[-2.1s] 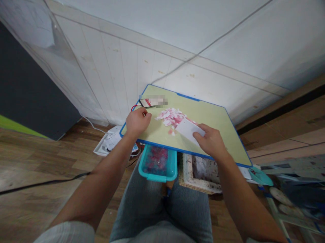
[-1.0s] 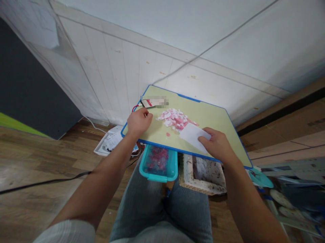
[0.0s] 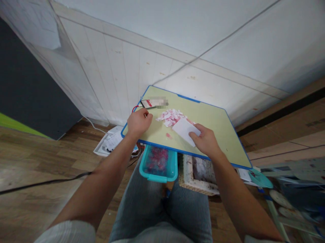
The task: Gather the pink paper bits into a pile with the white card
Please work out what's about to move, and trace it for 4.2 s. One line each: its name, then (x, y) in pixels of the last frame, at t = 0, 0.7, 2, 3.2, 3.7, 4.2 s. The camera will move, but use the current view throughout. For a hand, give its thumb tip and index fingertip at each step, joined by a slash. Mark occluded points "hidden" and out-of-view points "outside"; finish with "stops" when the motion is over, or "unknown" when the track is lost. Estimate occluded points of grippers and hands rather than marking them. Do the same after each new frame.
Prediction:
white card: (186, 131) (192, 139) (186, 148) (218, 141) (205, 149) (198, 149)
left hand: (149, 115)/(149, 116) (149, 114)/(149, 116) (149, 115)/(148, 117) (154, 121)/(149, 121) stops
right hand: (192, 134)/(190, 129) (197, 139)/(196, 137) (191, 150)/(189, 146) (223, 144)/(220, 138) (214, 150)/(210, 143) (202, 153)/(200, 146)

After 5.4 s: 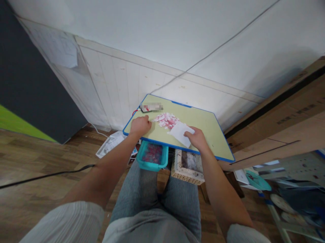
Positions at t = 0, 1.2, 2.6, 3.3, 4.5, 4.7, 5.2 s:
white card: (182, 134) (189, 139) (203, 148) (195, 138) (188, 134) (190, 138) (183, 133)
right hand: (186, 133)/(184, 129) (193, 138)/(191, 137) (209, 146)/(206, 144) (198, 137)/(197, 136) (192, 134)/(191, 132) (195, 136)/(193, 136) (188, 132)/(186, 130)

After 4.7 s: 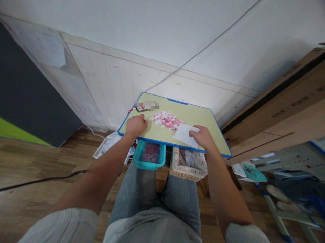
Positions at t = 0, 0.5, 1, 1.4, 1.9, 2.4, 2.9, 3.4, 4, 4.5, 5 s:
white card: (187, 136) (180, 131) (194, 141) (181, 129) (175, 129) (176, 128) (188, 136) (176, 132) (190, 141) (196, 140) (197, 137)
right hand: (191, 134)/(190, 133) (184, 129)/(183, 128) (198, 138)/(197, 138) (184, 128)/(183, 127) (178, 127)/(178, 127) (179, 126)/(178, 126) (190, 134)/(189, 134) (181, 131)/(179, 127) (195, 140)/(194, 140) (202, 141)/(200, 139) (204, 140)/(200, 135)

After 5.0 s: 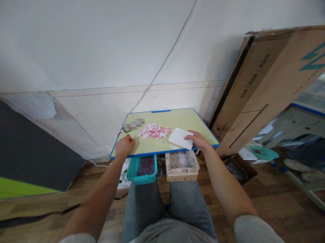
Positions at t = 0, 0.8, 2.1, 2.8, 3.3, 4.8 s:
white card: (181, 138) (181, 140) (176, 129) (178, 121) (162, 127) (160, 129)
left hand: (133, 139)/(131, 141) (133, 140)/(132, 140) (127, 132)/(127, 131) (145, 117)/(146, 117) (147, 120)/(148, 119) (147, 120)/(147, 119)
right hand: (186, 139)/(184, 135) (185, 139)/(183, 136) (179, 127)/(179, 126) (179, 119)/(181, 118) (164, 125)/(165, 124) (162, 129)/(163, 127)

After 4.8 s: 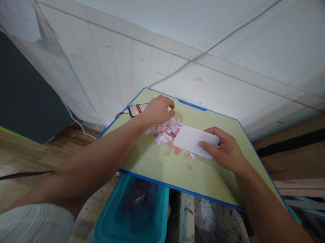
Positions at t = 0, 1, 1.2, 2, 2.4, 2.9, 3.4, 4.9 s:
white card: (196, 142) (192, 149) (187, 158) (185, 156) (178, 160) (198, 148) (195, 155) (200, 145)
right hand: (200, 145)/(202, 140) (196, 151)/(198, 146) (193, 159)/(194, 154) (189, 161)/(190, 155) (185, 165)/(185, 159) (201, 151)/(204, 147) (201, 154)/(206, 151) (204, 147)/(209, 145)

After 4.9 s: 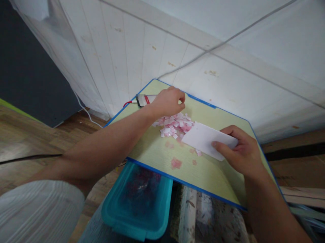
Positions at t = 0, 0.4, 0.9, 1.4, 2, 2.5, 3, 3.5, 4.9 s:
white card: (209, 141) (209, 140) (206, 145) (205, 138) (210, 141) (208, 141) (203, 146) (195, 141) (229, 169)
pile of pink and white paper bits: (177, 127) (177, 127) (177, 127) (175, 126) (176, 125) (176, 126) (177, 126) (176, 125) (183, 129)
right hand: (213, 144)/(218, 142) (213, 143)/(218, 141) (211, 146)/(217, 144) (210, 143)/(214, 141) (214, 144)/(220, 142) (213, 144)/(219, 142) (209, 149)/(215, 148) (203, 145)/(205, 141) (233, 174)/(239, 174)

